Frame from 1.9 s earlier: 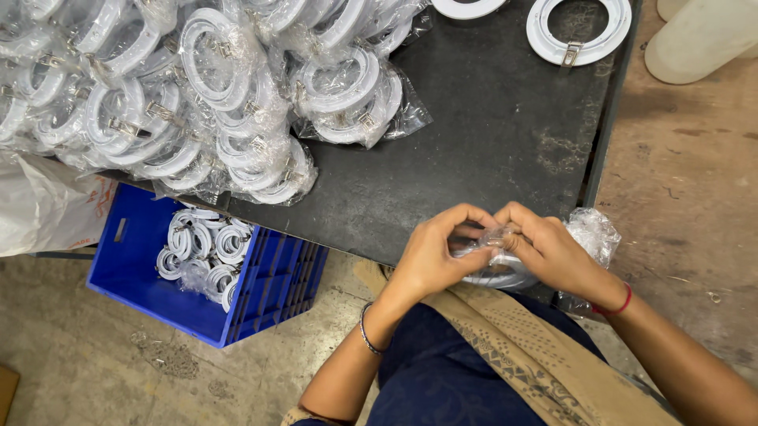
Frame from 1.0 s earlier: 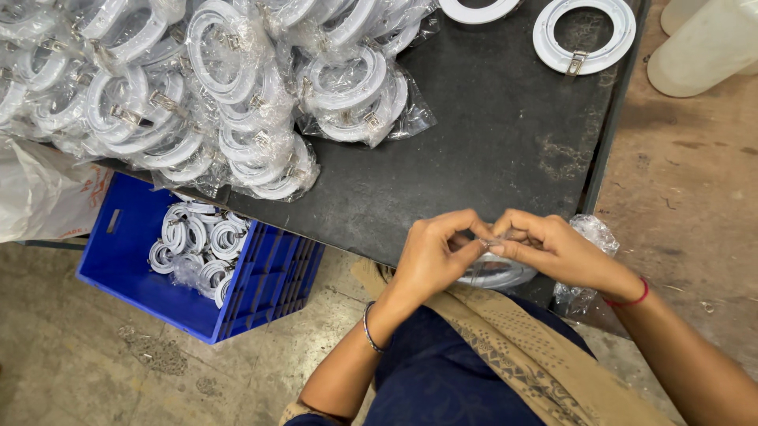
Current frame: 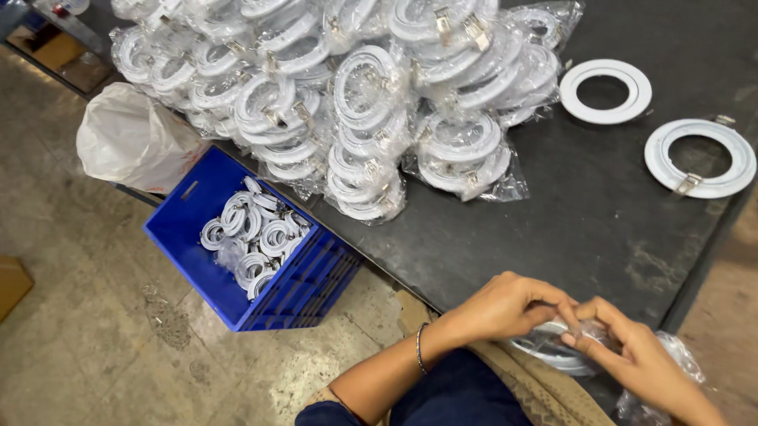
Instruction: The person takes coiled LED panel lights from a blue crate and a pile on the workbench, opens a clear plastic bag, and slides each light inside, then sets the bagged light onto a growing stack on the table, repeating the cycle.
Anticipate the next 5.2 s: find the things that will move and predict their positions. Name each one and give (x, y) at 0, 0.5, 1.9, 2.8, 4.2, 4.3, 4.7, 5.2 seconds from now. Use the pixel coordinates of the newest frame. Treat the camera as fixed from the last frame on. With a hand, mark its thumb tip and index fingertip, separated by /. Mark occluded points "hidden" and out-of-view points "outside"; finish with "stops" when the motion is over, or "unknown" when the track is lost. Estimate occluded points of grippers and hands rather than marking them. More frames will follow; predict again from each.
white ring light in clear bag: (559, 346) (514, 290) outside hidden hidden hidden hidden hidden
left hand: (553, 318)/(575, 314) (498, 288)/(511, 268) (353, 35)/(378, 18) (282, 255)/(260, 225) (280, 265)/(277, 263) (275, 272)/(268, 271) (252, 266)/(250, 268) (247, 267)/(249, 271)
right hand: (565, 341)/(570, 326) (538, 283)/(534, 263) (446, 269)/(453, 244) (438, 302)/(427, 285) unknown

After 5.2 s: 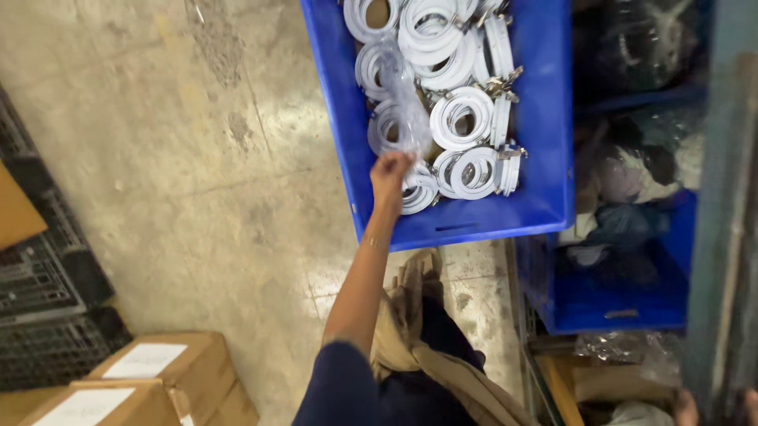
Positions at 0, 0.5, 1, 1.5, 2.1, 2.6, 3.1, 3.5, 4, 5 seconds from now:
empty clear plastic bag: (406, 106) (615, 326) outside outside outside outside outside outside outside outside
left hand: (411, 150)/(408, 154) (517, 345)/(557, 322) outside outside outside outside outside outside outside outside
right hand: (678, 384)/(728, 387) outside/(710, 392) outside outside outside outside outside outside outside outside

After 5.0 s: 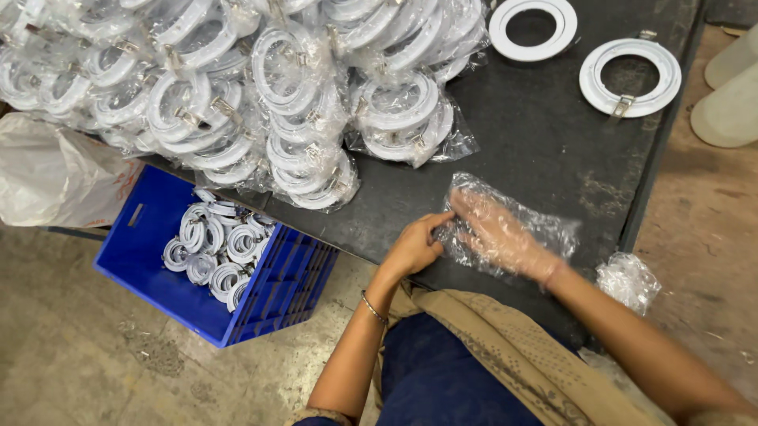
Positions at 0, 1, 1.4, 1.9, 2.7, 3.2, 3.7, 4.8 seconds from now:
empty clear plastic bag: (507, 230) (469, 215) (474, 216) (482, 218) (479, 216) (488, 218) (481, 218) (469, 207)
left hand: (436, 244)/(451, 212) (470, 212)/(456, 168) (471, 215)/(454, 170) (476, 215)/(460, 169) (472, 214)/(457, 170) (474, 213)/(461, 171) (470, 210)/(456, 167) (537, 236)/(496, 188)
right hand: (458, 234)/(454, 194) (506, 261)/(531, 208) (540, 225)/(539, 197) (568, 201)/(566, 196) (552, 271)/(556, 256) (537, 260)/(542, 257) (536, 234)/(533, 224) (583, 116)/(606, 95)

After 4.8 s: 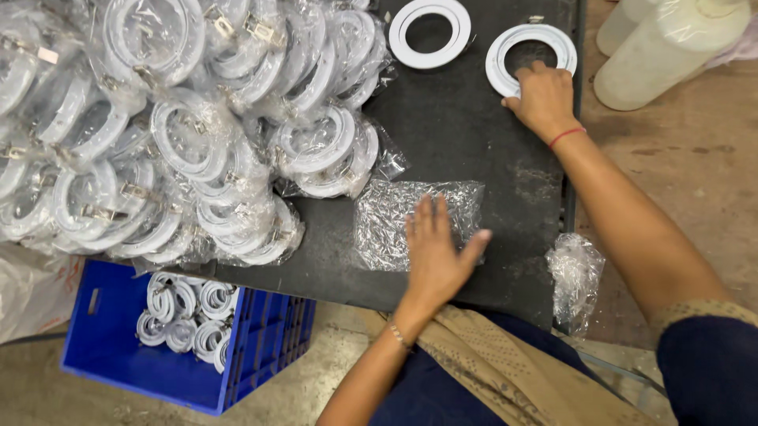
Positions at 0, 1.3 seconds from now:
empty clear plastic bag: (415, 224) (400, 240)
white ring light with metal clips: (531, 60) (504, 265)
left hand: (485, 237)/(436, 198) (466, 252)/(477, 219)
right hand: (503, 103)/(518, 78) (553, 237)/(526, 243)

